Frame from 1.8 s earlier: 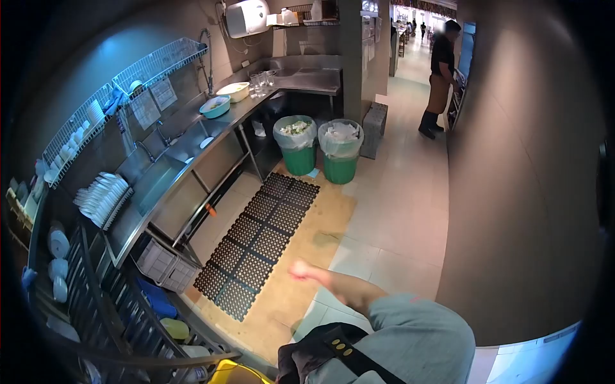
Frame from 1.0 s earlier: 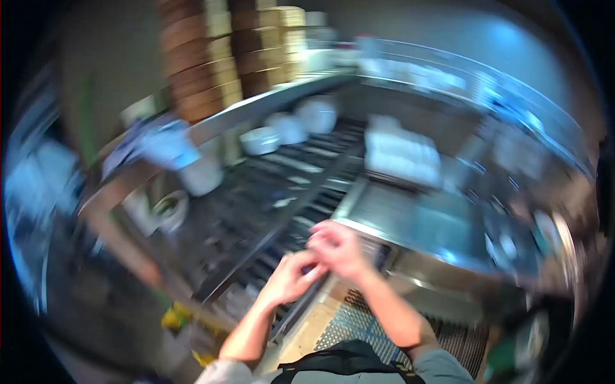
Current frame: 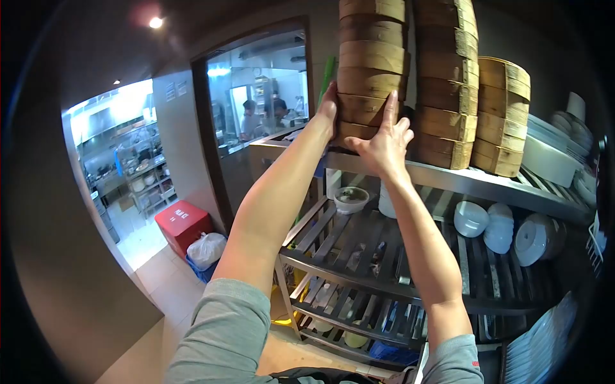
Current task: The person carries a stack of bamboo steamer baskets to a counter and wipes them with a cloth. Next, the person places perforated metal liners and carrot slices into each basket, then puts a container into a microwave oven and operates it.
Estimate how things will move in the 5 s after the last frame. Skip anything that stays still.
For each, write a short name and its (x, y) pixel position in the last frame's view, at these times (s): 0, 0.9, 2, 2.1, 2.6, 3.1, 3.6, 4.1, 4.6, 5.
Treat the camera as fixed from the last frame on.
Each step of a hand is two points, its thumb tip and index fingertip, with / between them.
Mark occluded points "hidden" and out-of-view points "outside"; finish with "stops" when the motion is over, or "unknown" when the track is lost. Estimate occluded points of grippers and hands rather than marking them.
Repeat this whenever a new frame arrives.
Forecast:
tall stack of bamboo steamer baskets: (372, 75) (153, 140) (104, 191) (106, 195) (110, 187) (108, 189) (101, 217) (101, 211) (95, 203) (81, 199)
left hand: (336, 77)/(363, 83) (125, 142)/(151, 149) (97, 208)/(105, 212) (99, 212)/(106, 216) (108, 205)/(113, 204) (110, 203)/(113, 203) (107, 220)/(110, 219) (104, 215)/(106, 214) (95, 210)/(97, 209) (83, 217)/(85, 217)
right hand: (353, 140)/(399, 90) (144, 191)/(158, 148) (110, 225)/(113, 199) (113, 225)/(116, 201) (117, 203)/(120, 194) (122, 194)/(123, 195) (115, 204)/(115, 204) (111, 192)/(111, 193) (99, 168)/(98, 167) (79, 188)/(77, 184)

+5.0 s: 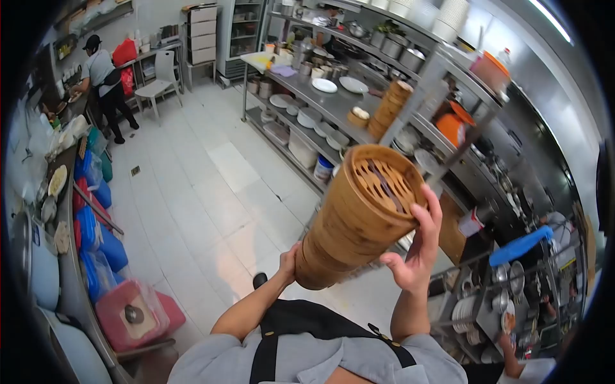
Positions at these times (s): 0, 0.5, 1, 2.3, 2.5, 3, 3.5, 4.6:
tall stack of bamboo steamer baskets: (356, 219) (321, 112) (320, 75) (353, 78) (354, 78) (340, 82) stops
short stack of bamboo steamer baskets: hidden hidden hidden hidden hidden (323, 43) outside hidden
left hand: (296, 239)/(307, 241) (285, 133)/(293, 135) (299, 93)/(305, 94) (334, 86)/(336, 93) (331, 86)/(333, 93) (312, 48)/(314, 37) outside (294, 18)/(301, 15)
right hand: (378, 261)/(415, 203) (328, 83)/(345, 66) (326, 50)/(337, 43) (350, 52)/(360, 50) (351, 53)/(360, 49) (326, 46)/(333, 44) (286, 53)/(287, 51) (299, 81)/(301, 83)

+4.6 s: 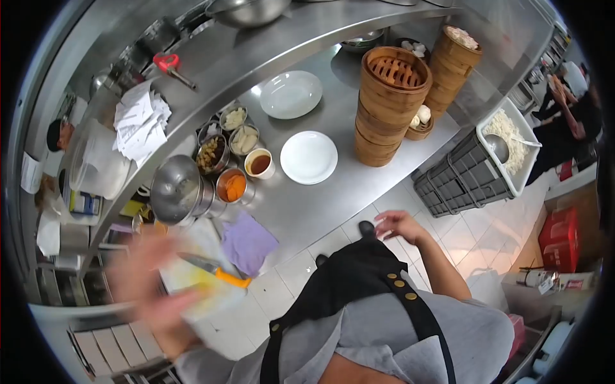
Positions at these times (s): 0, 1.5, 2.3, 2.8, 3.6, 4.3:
brown bamboo steamer basket: (396, 77) (399, 49) (293, 227) (286, 247) stops
golden bamboo steamer basket: hidden hidden (307, 179) (286, 190) (267, 203) (267, 205)
dark bamboo steamer basket: hidden hidden hidden hidden (375, 107) (326, 217)
purple cloth: (249, 242) (249, 242) (244, 242) (237, 240) stops
left hand: (173, 276)/(137, 232) (390, 99)/(377, 80) (249, 243)/(238, 234) (276, 243)/(261, 227) (283, 227)/(272, 215) (249, 234)/(241, 227)
right hand: (380, 226)/(375, 221) (427, 104)/(426, 84) (327, 193)/(323, 173) (297, 206)/(295, 193) (376, 139)/(383, 130) (399, 120)/(414, 106)

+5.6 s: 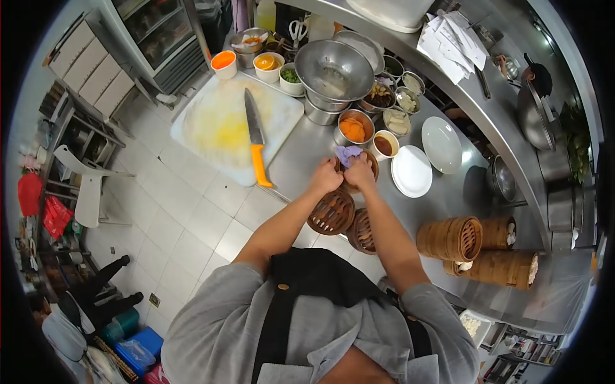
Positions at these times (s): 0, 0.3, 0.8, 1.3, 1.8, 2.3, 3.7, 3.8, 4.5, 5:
dark bamboo steamer basket: (363, 231) (363, 231) (363, 231) (363, 231) (363, 231) (370, 225) (379, 221) (374, 220) stops
purple cloth: (348, 156) (361, 167) (349, 162) (347, 157) (404, 205) (370, 232) (408, 233) (398, 220) (375, 246) (384, 225)
left hand: (339, 170)/(334, 159) (340, 170)/(332, 154) (344, 170)/(337, 150) (343, 171)/(334, 152) (337, 186)/(333, 162) (356, 227)/(371, 205) (391, 218)/(398, 206) (392, 206)/(401, 196) (381, 201)/(393, 196) (381, 203)/(392, 196)
right hand: (342, 169)/(351, 157) (363, 169)/(359, 162) (353, 172)/(348, 159) (348, 163)/(339, 152) (399, 203)/(401, 194) (375, 229)/(371, 220) (408, 230)/(412, 227) (400, 219)/(403, 216) (384, 241)/(385, 241) (381, 230)/(382, 227)

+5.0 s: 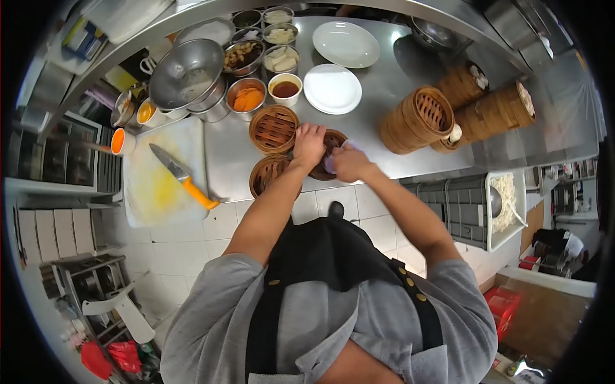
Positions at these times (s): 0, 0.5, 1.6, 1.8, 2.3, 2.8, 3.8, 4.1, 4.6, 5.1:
dark bamboo steamer basket: (327, 155) (326, 156) (327, 153) (327, 153) (327, 153) (327, 153) (330, 183) (328, 179) (327, 167) (325, 168)
slatted bamboo steamer basket: (430, 112) (430, 112) (430, 112) (430, 112) (430, 112) (434, 108) (329, 130) (325, 129) (323, 120) (323, 120)
brown bamboo steamer basket: hidden hidden hidden hidden hidden hidden (422, 118) (422, 118) (422, 118) (410, 141)
purple cloth: (336, 158) (345, 146) (289, 165) (302, 199) (230, 158) (231, 146) (227, 151) stops
left hand: (319, 140)/(324, 126) (314, 134)/(316, 121) (253, 183)/(242, 173) (250, 188)/(237, 179) (228, 160)/(211, 141) (249, 149)/(244, 135) (326, 211)/(329, 203) (327, 205)/(329, 198) (331, 193)/(330, 181) (323, 133)/(319, 113)
right hand: (338, 164)/(338, 161) (347, 139)/(343, 129) (289, 187)/(291, 178) (289, 199)/(285, 190) (380, 140)/(386, 118) (427, 132)/(436, 124) (343, 148)/(344, 140) (340, 147)/(338, 141) (374, 129)/(378, 107) (406, 171)/(417, 166)

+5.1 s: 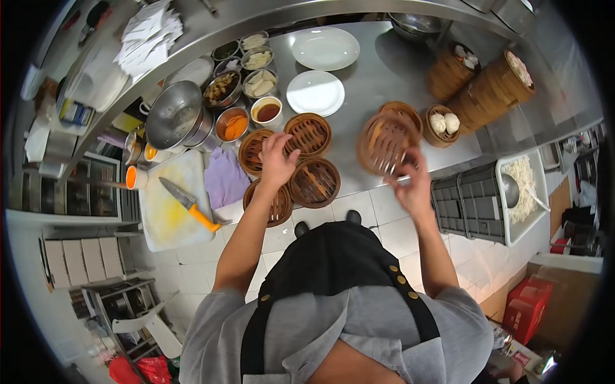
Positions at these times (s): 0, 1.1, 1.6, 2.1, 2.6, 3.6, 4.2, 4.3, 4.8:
brown bamboo steamer basket: (388, 144) (363, 175) stops
round bamboo steamer basket: (401, 118) (372, 121) (356, 128) stops
light bamboo steamer basket: hidden (415, 148) (399, 148) stops
plastic tub with blue and yellow label: (75, 113) (75, 113) (75, 113) (75, 113) (71, 103) (66, 139) (75, 121) stops
stack of perforated metal liners: hidden hidden hidden hidden hidden (40, 159) (223, 210) (256, 216) (254, 218)
left hand: (300, 151)/(292, 132) (370, 142)/(371, 117) (330, 225)/(334, 202) (47, 206)/(44, 196) (60, 129)/(48, 127) (56, 172)/(44, 178) (188, 208)/(194, 175) (232, 215)/(243, 188) (242, 220)/(243, 196)
right hand: (388, 177)/(398, 170) (435, 154)/(440, 152) (405, 150)/(409, 138) (306, 233)/(306, 229) (258, 236)/(249, 225) (38, 132)/(32, 144) (237, 190)/(235, 179) (262, 195)/(263, 190) (270, 144)/(277, 138)

